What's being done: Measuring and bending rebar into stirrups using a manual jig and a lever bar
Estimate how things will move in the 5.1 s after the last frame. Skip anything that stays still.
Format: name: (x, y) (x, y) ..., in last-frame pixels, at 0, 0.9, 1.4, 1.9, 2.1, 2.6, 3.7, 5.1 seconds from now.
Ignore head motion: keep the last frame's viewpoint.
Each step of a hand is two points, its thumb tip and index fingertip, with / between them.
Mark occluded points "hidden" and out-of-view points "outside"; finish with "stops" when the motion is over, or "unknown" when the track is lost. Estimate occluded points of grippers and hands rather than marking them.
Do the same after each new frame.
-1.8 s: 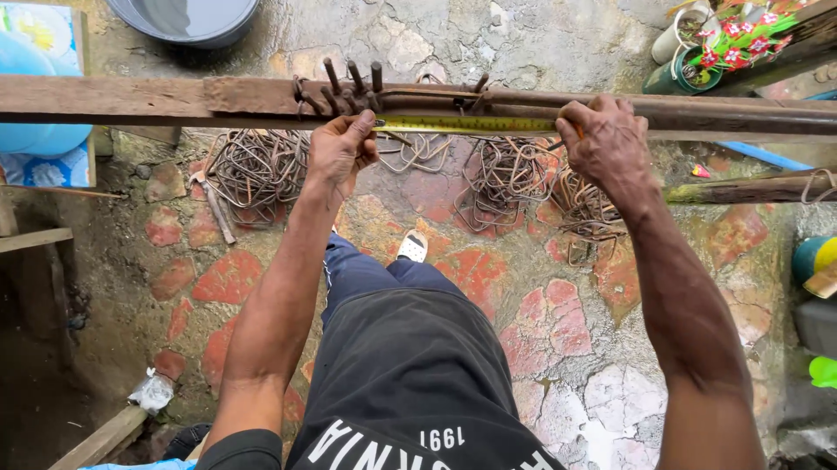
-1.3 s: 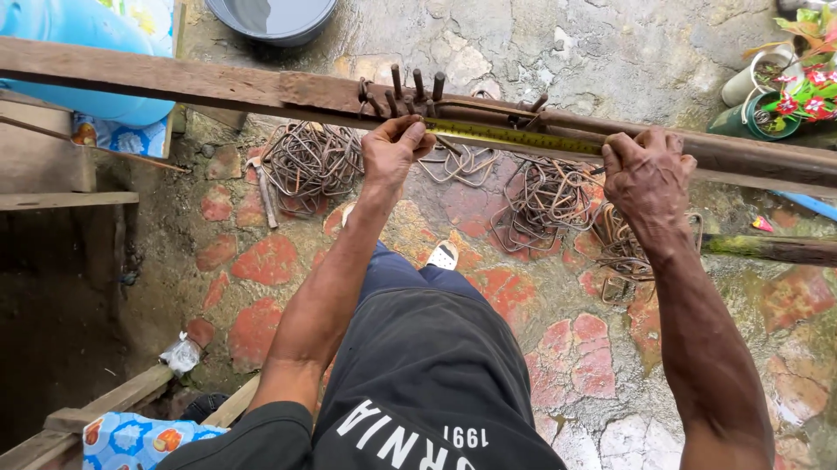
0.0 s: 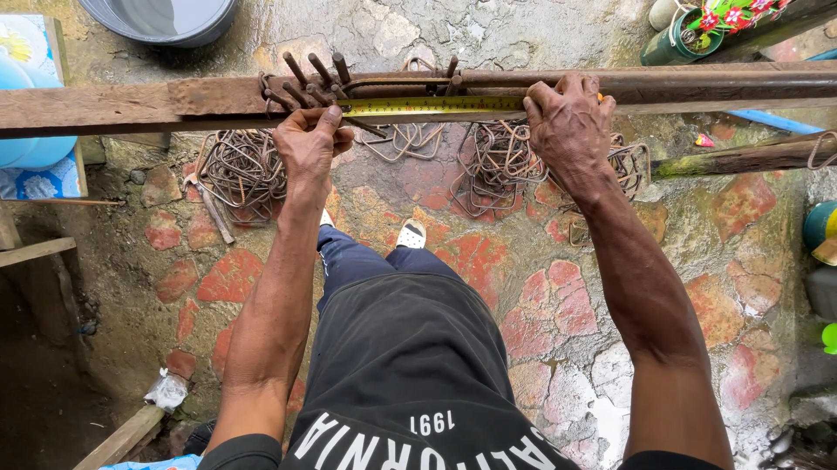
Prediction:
orange and green tape measure: (556, 103) (556, 105) (552, 107) (506, 105) stops
right hand: (523, 100)/(535, 102) (523, 102)/(534, 103) (507, 108)/(534, 103) (467, 105)/(495, 102) (468, 105)/(494, 102) (462, 116)/(496, 110) (463, 113)/(493, 107) (470, 105)/(490, 100)

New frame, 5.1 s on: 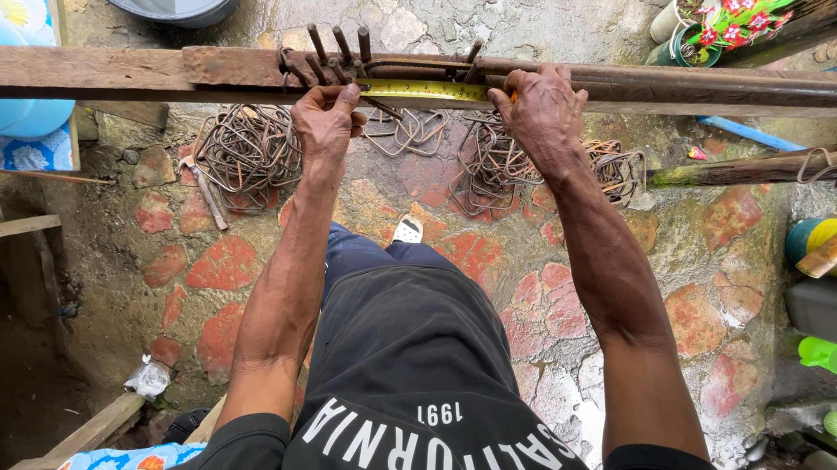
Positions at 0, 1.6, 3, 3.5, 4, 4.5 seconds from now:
orange and green tape measure: (521, 95) (514, 103) (637, 127) (614, 124) (532, 111) (544, 118)
bent rebar piece: (391, 63) (401, 82) (388, 75) stops
left hand: (355, 83)/(352, 93) (408, 66)/(418, 75) (345, 85)/(342, 94) stops
right hand: (488, 93)/(507, 89) (484, 102)/(503, 99) (605, 158)/(626, 118) (588, 154)/(600, 104) (510, 115)/(544, 85) (518, 140)/(561, 83)

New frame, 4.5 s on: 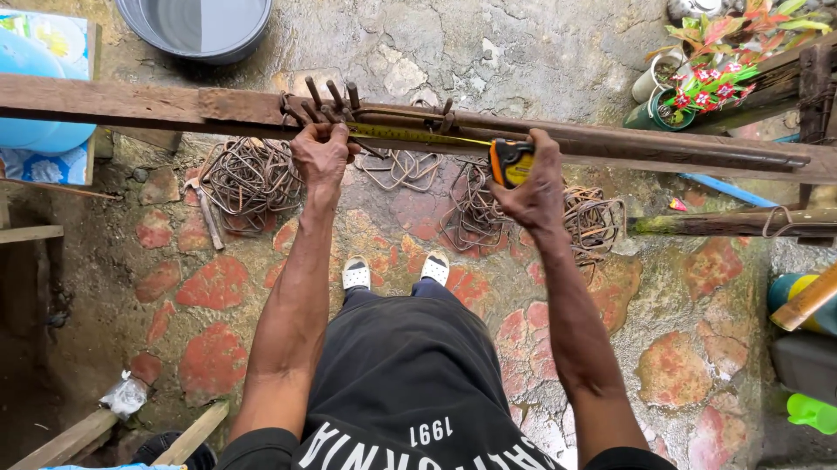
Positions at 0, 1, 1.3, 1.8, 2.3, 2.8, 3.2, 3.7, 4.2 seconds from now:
orange and green tape measure: (513, 162) (509, 145) (535, 153) (496, 175) (369, 202) (167, 178) (102, 147) outside outside
left hand: (342, 129)/(341, 129) (343, 129)/(343, 132) (346, 130)/(344, 132) (341, 143)/(337, 145) (332, 219)/(353, 221) (139, 241)/(156, 238) (48, 202)/(73, 209) outside outside
right hand: (491, 180)/(527, 134) (501, 133)/(531, 132) (533, 144)/(559, 142) (472, 181)/(511, 159) (380, 188)/(366, 195) (178, 156)/(131, 153) (92, 117)/(40, 121) outside outside

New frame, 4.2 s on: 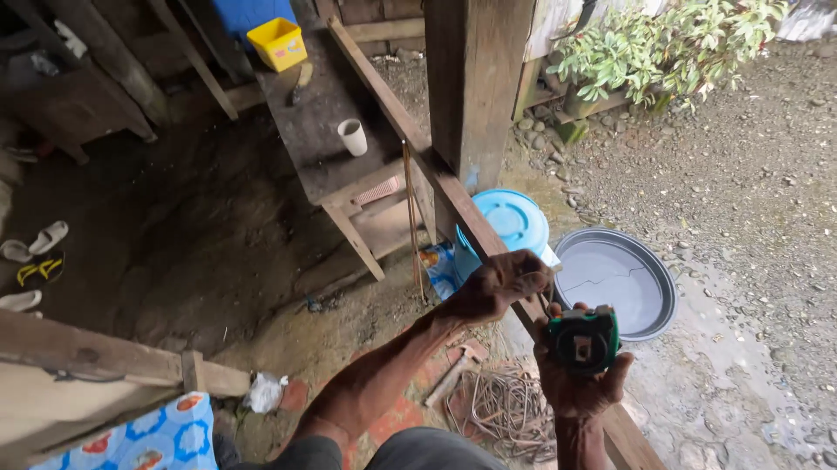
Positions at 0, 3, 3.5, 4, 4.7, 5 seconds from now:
right hand: (629, 356)/(593, 309) outside outside outside outside outside

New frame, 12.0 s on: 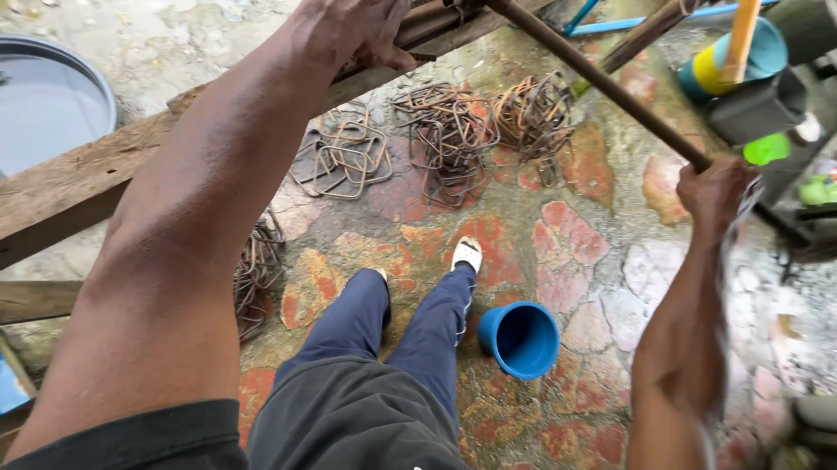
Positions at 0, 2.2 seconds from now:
long steel lever bar: (647, 115) (608, 120)
left hand: (413, 68)/outside (392, 78)/(356, 47)

